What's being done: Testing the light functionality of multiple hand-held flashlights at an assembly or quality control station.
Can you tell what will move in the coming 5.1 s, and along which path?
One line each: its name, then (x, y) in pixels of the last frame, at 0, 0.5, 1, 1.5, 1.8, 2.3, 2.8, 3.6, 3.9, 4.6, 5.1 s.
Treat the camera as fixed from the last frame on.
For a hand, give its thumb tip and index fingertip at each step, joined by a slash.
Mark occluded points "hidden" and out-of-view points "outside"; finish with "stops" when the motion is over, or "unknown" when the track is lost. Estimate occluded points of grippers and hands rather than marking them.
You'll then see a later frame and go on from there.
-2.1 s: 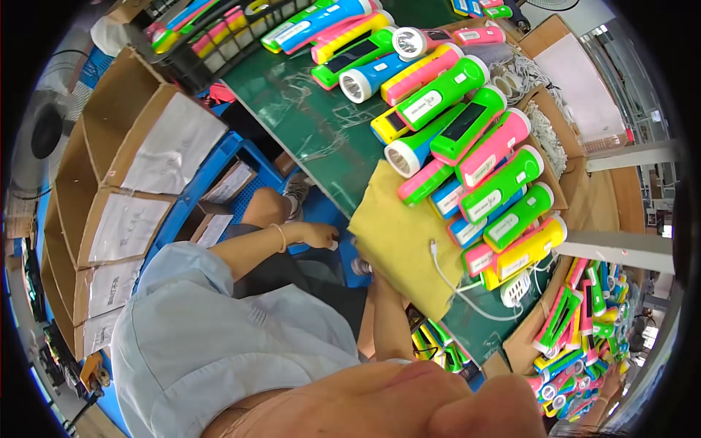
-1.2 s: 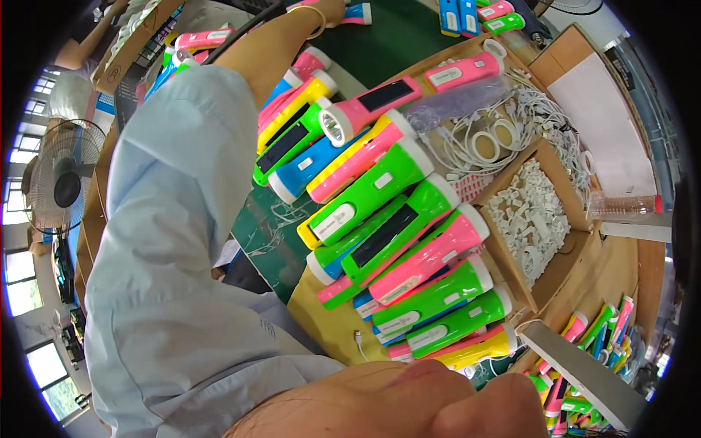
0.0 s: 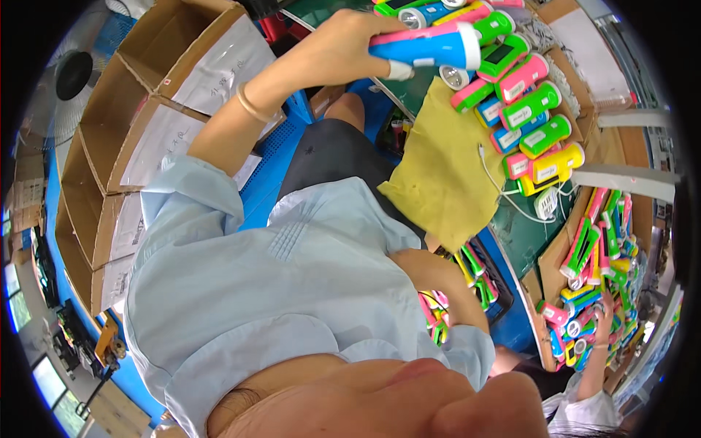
blue and pink flashlight: (425, 47) (456, 187) (480, 154) (505, 112) (507, 85) (507, 127) (499, 112) (481, 125) (492, 130) (501, 136) (498, 140)
white charging cable: (501, 193) (501, 193) (512, 205) (523, 219) (506, 190) (514, 194) (522, 198) (524, 231) hidden hidden hidden
left hand: (406, 74)/(413, 38) (437, 171)/(448, 176) (506, 135)/(503, 150) (527, 118)/(517, 83) (539, 84)/(525, 64) (538, 106)/(534, 115) (486, 59)/(524, 94) (501, 126)/(501, 122) (509, 149)/(508, 106) (504, 155)/(504, 108) (506, 152)/(513, 102)
right hand: (399, 266)/(389, 251) (502, 179)/(501, 171) (476, 170)/(489, 157) (511, 166)/(510, 162) (523, 158)/(517, 156) (507, 158)/(512, 147) (465, 193)/(471, 177) (499, 181)/(501, 165) (524, 177)/(513, 178) (523, 150)/(522, 160) (519, 149)/(519, 154)

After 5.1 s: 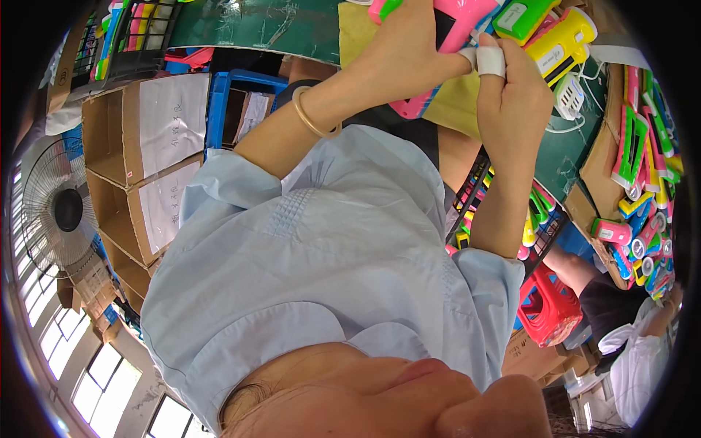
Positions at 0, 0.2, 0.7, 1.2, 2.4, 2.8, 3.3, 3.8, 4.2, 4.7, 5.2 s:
blue and pink flashlight: (449, 44) (448, 35) (441, 30) (447, 32) (641, 110) hidden hidden hidden hidden hidden hidden
pink and yellow flashlight: hidden hidden hidden hidden hidden hidden (499, 44) outside hidden (433, 41) (452, 44)
white charging cable: hidden hidden (532, 110) (524, 96) (511, 100) (511, 100) (511, 100) (511, 100) (511, 100) (511, 100) (543, 140)
left hand: (469, 55)/outside (469, 56)/outside (466, 14)/outside outside unknown
right hand: (482, 45)/(490, 51) (475, 42)/(478, 39) (495, 78)/(494, 44) (439, 54)/(438, 35) (639, 105)/(628, 101) (658, 126)/(660, 140) (559, 39)/(571, 22) unknown

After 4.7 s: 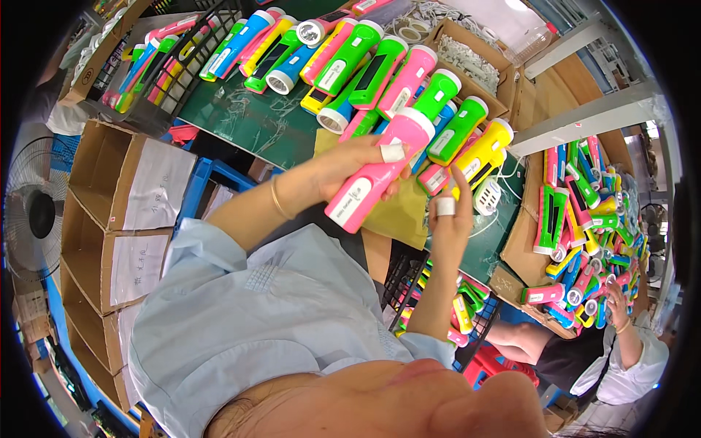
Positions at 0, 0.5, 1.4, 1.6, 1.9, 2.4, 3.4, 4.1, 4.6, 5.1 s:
pink and yellow flashlight: (380, 171) (393, 171) (492, 340) (446, 358) (446, 333) hidden hidden hidden hidden hidden
blue and pink flashlight: hidden hidden hidden hidden hidden outside (434, 85) (374, 179) (395, 148) (389, 126)
white charging cable: (478, 231) (463, 236) (428, 225) (428, 225) (428, 225) (428, 225) (428, 225) (456, 231) (444, 230) hidden
left hand: (404, 147)/(410, 152) (410, 136)/(422, 157) (418, 276)/(431, 268) (407, 266)/(415, 263) (389, 246)/(402, 238) outside (375, 85)/(390, 55) (391, 146)/(400, 169) (408, 143)/(400, 115) (394, 90)/(419, 101)
right hand: (446, 190)/(454, 169) (422, 211)/(420, 203) (519, 348)/(523, 343) (469, 357)/(464, 363) (426, 334)/(428, 337) (507, 273)/(512, 278) (492, 173)/(518, 149) (409, 199)/(420, 182) (402, 199)/(403, 185) (416, 170)/(418, 165)

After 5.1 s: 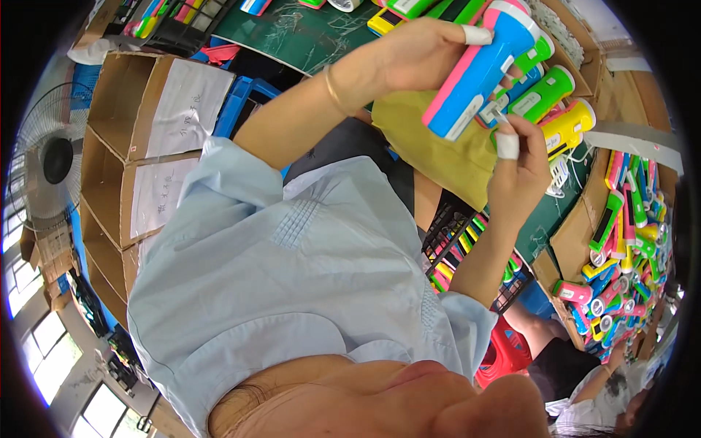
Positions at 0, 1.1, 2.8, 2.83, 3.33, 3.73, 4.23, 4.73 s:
blue and pink flashlight: (480, 70) (454, 174) (459, 112) (464, 122) (467, 114) (464, 114) (512, 139) (607, 230)
blue and pink flashlight: (256, 4) (256, 4) (256, 4) (256, 4) (256, 4) (256, 4) (256, 4) outside
white charging cable: hidden (505, 199) (535, 214) (530, 203) (514, 171) (518, 183) (509, 178) (502, 173)
left hand: (497, 33)/(517, 54) (442, 199)/(484, 149) (490, 107)/(487, 82) (493, 112)/(491, 87) (465, 50)/(477, 76) (447, 37)/(497, 76) (492, 44)/(514, 61) (272, 4)/outside
right hand: (501, 128)/(504, 123) (429, 177)/(454, 146) (497, 170)/(505, 145) (486, 164)/(495, 138) (452, 131)/(464, 110) (460, 134)/(474, 121) (533, 163)/(509, 140) (607, 242)/(611, 243)

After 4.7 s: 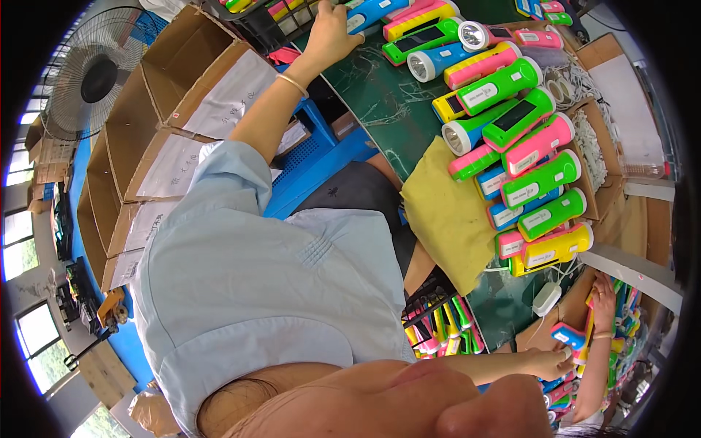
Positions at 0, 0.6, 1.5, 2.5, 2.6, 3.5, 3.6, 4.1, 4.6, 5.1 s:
blue and pink flashlight: (372, 11) (488, 235) (491, 235) (453, 262) (451, 256) (470, 250) (476, 243) (533, 160) (515, 213) (521, 228)
white charging cable: (495, 269) (495, 269) (495, 290) (521, 286) (521, 286) (492, 292) (497, 297) (490, 276) hidden hidden
left hand: (358, 40)/(345, 9) (443, 204)/(475, 191) (516, 197)/(510, 228) (456, 276)/(466, 251) (454, 275)/(464, 250) (495, 225)/(491, 237) (497, 223)/(499, 222) (568, 142)/(560, 121) (527, 152)/(530, 177) (531, 179)/(523, 174)
right hand: (568, 348)/(573, 349) (516, 245)/(537, 230) (468, 250)/(472, 241) (497, 231)/(489, 224) (493, 228)/(488, 223) (462, 248)/(477, 237) (477, 251)/(492, 239) (522, 254)/(523, 246) (453, 260)/(465, 250) (478, 244)/(491, 234)

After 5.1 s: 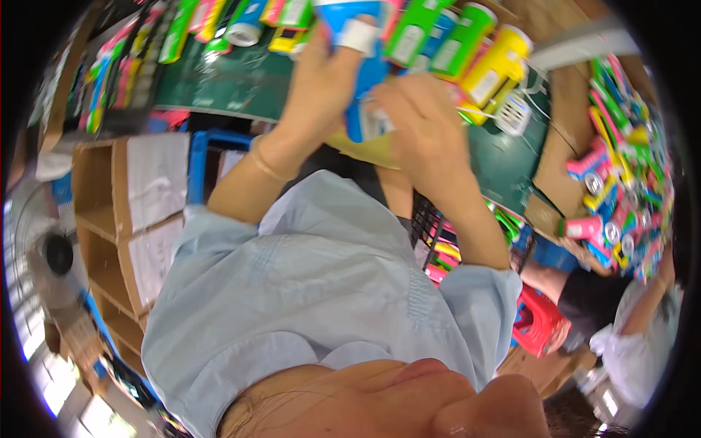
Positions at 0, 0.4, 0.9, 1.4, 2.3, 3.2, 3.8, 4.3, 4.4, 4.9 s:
blue and pink flashlight: (359, 60) (370, 55) (344, 55) (327, 71) (361, 89) (380, 68) (384, 71) (560, 106) (575, 128) (570, 101)
white charging cable: hidden hidden (454, 130) (464, 153) (445, 137) (449, 132) (480, 149) (457, 134) stops
left hand: (367, 20)/(371, 26) (369, 11)/(375, 25) (331, 7)/(387, 25) (265, 53)/(369, 37) (392, 93)/(382, 48) (418, 71)/(390, 32) (324, 11)/(379, 13) (268, 0)/outside (211, 18)/(191, 13) outside
right hand: (385, 119)/(385, 99) (401, 113)/(396, 101) (369, 180)/(368, 146) (344, 133)/(373, 102) (461, 132)/(449, 136) (466, 115)/(460, 95) (390, 110)/(417, 85) (547, 113)/(546, 122) (566, 125)/(571, 135) (505, 122)/(517, 101)

